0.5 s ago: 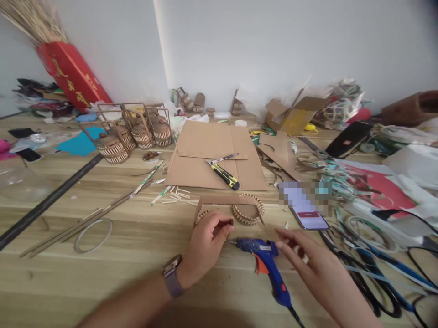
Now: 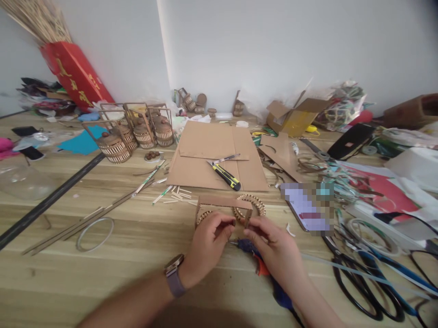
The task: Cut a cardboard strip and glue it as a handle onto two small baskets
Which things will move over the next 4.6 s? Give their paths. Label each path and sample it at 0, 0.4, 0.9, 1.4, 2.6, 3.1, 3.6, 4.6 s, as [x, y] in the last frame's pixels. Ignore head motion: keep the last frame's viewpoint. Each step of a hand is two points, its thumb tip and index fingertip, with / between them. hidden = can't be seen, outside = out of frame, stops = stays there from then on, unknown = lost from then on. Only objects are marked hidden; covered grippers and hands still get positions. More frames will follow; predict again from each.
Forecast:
left hand: [232, 225]/[236, 222] [232, 225]/[236, 223] [232, 224]/[236, 222] [231, 225]/[235, 223] [233, 225]/[234, 232] [232, 224]/[236, 230] [228, 227]/[237, 218] [204, 219]/[207, 220]
right hand: [247, 228]/[241, 226] [239, 227]/[235, 225] [238, 227]/[235, 225] [238, 227]/[233, 224] [239, 229]/[235, 230] [238, 228]/[235, 230] [237, 227]/[235, 224] [233, 217]/[240, 232]

